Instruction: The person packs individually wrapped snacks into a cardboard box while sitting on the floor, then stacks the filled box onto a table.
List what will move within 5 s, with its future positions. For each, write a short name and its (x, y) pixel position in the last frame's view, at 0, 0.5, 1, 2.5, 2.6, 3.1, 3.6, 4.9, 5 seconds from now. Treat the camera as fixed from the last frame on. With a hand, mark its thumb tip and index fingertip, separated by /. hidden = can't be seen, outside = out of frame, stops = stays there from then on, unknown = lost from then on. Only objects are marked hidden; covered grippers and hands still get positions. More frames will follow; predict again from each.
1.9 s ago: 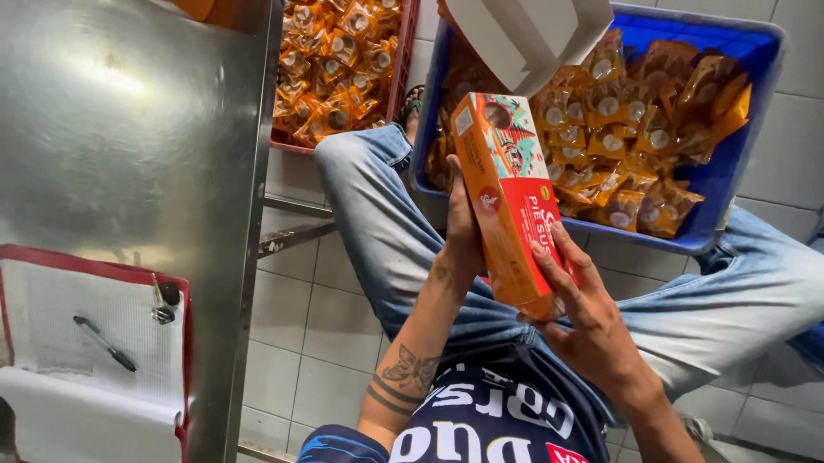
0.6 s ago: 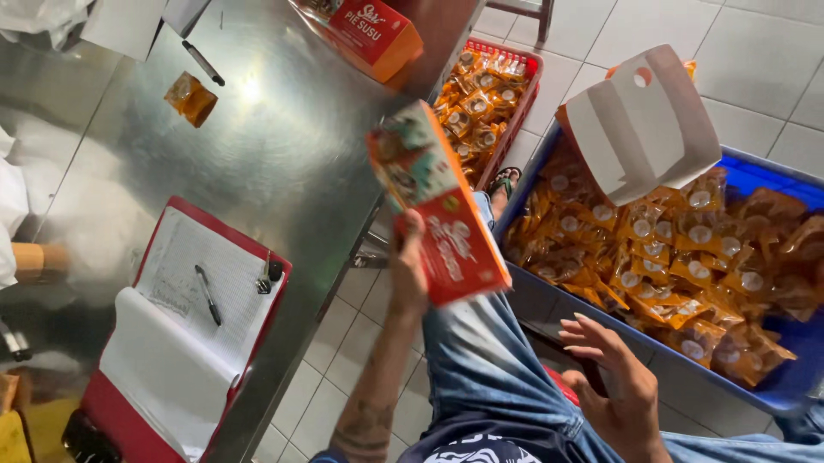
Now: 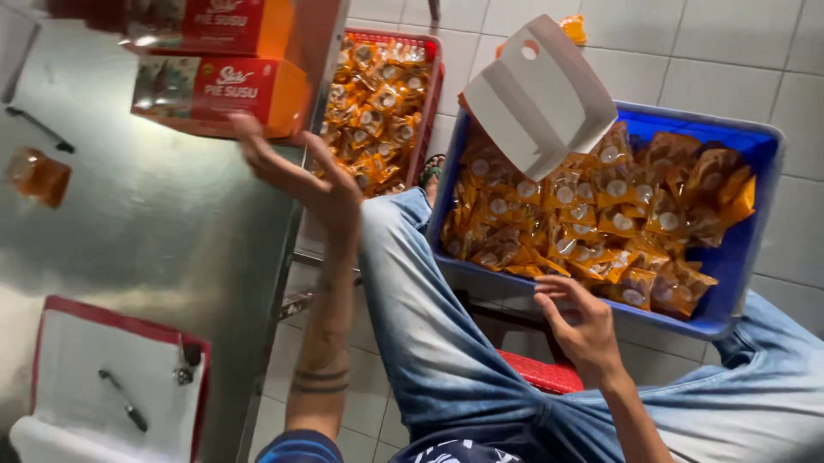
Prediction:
open orange box with white interior: (537, 100) (519, 91) (494, 93) (795, 248) (757, 206) (632, 227) (632, 219) stops
open orange box with white interior: hidden hidden (496, 138) (680, 248) (656, 241) (670, 230) stops
bunch of orange wrapped snacks: hidden hidden hidden hidden hidden hidden (553, 149) (573, 172) (560, 220)
left hand: (320, 133)/(254, 120) (480, 144)/(464, 136) (491, 147)/(478, 140) (624, 242)/(606, 207) (608, 227)/(586, 194) (503, 156)/(492, 147) (496, 164)/(482, 155) (509, 154)/(547, 150) (523, 187)/(574, 192)
right hand: (537, 296)/(537, 279) (476, 137)/(494, 109) (521, 129)/(513, 133) (747, 301)/(761, 312) (712, 275)/(706, 276) (577, 245)/(588, 241) (553, 168)/(531, 136) (579, 160)/(578, 156) (577, 195)/(567, 203)

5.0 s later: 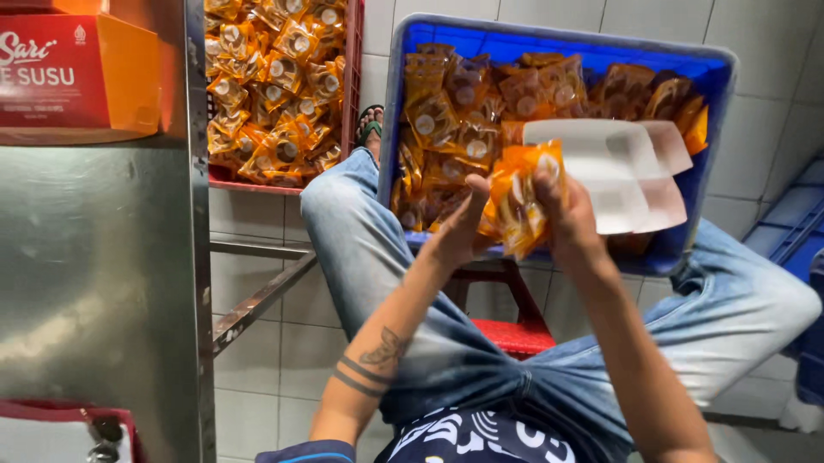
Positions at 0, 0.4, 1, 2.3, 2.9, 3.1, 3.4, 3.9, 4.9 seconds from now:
bunch of orange wrapped snacks: (525, 195) (542, 237) (547, 231) (541, 236) (553, 230) (553, 233) (561, 225) (554, 219) (553, 212)
left hand: (481, 165)/(536, 156) (529, 231)/(529, 201) (530, 224)/(523, 188) (527, 208)/(535, 196) (545, 227)/(536, 198) (548, 232)/(545, 205) (528, 219)/(535, 196) (521, 223)/(519, 187) (524, 214)/(518, 194)
right hand: (543, 166)/(530, 173) (533, 253)/(580, 200) (559, 224)/(571, 215) (549, 235)/(557, 226) (580, 212)/(577, 224) (545, 226)/(555, 228) (559, 216)/(566, 226) (567, 204)/(576, 211) (555, 217)/(566, 211)

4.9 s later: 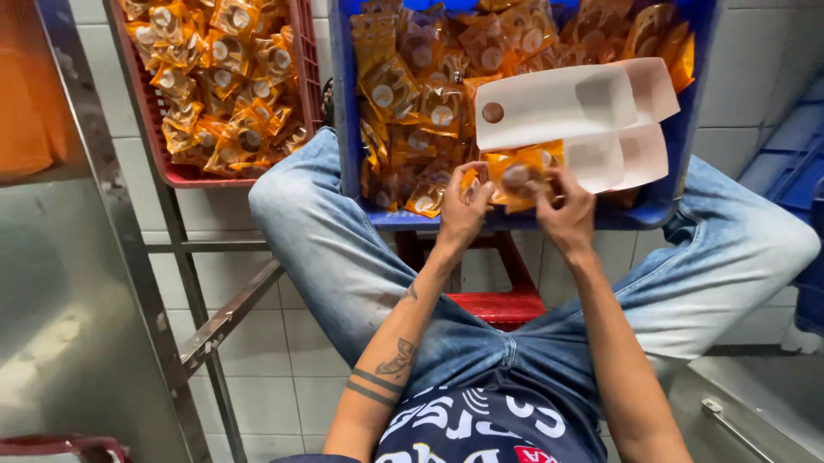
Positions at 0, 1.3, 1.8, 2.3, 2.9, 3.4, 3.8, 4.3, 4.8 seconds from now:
bunch of orange wrapped snacks: (525, 177) (540, 167) stops
small stack of orange wrapped snacks: (469, 186) (378, 178) (384, 177) (387, 174) (461, 191) (504, 222) (512, 200) (518, 224) (511, 219)
left hand: (494, 184)/(487, 162) (376, 159)/(358, 153) (383, 158)/(366, 151) (388, 153)/(370, 147) (443, 158)/(466, 130) (513, 190)/(525, 175) (502, 173)/(526, 176) (499, 185)/(550, 192) (510, 192)/(543, 172)
right hand: (528, 182)/(539, 173) (412, 188)/(414, 179) (423, 189)/(421, 177) (415, 176)/(414, 167) (481, 181)/(485, 176) (485, 239)/(510, 177) (526, 215)/(530, 201) (560, 206)/(555, 202) (530, 202)/(538, 209)

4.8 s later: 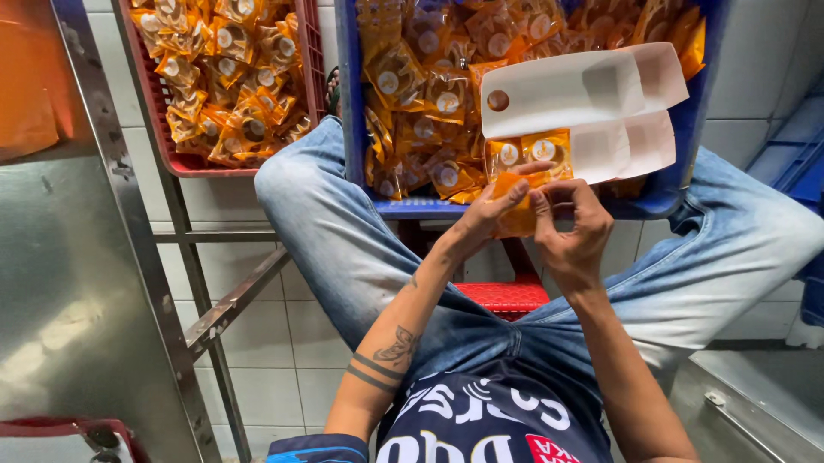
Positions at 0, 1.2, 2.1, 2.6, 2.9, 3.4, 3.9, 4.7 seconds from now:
small stack of orange wrapped snacks: (518, 203) (534, 208) (561, 170) (494, 166) (434, 181) (413, 193) (519, 216) (643, 151)
left hand: (518, 175)/(551, 157) (506, 193)/(501, 177) (594, 148)/(582, 130) (511, 142)/(520, 133) (436, 159)/(450, 140) (412, 172)/(424, 145) (504, 187)/(516, 167) (582, 177)/(567, 137)
right hand: (537, 185)/(545, 193) (519, 206)/(526, 205) (553, 195)/(571, 150) (558, 204)/(569, 181) (493, 224)/(480, 214) (448, 188)/(448, 193) (561, 214)/(555, 194) (630, 141)/(639, 156)

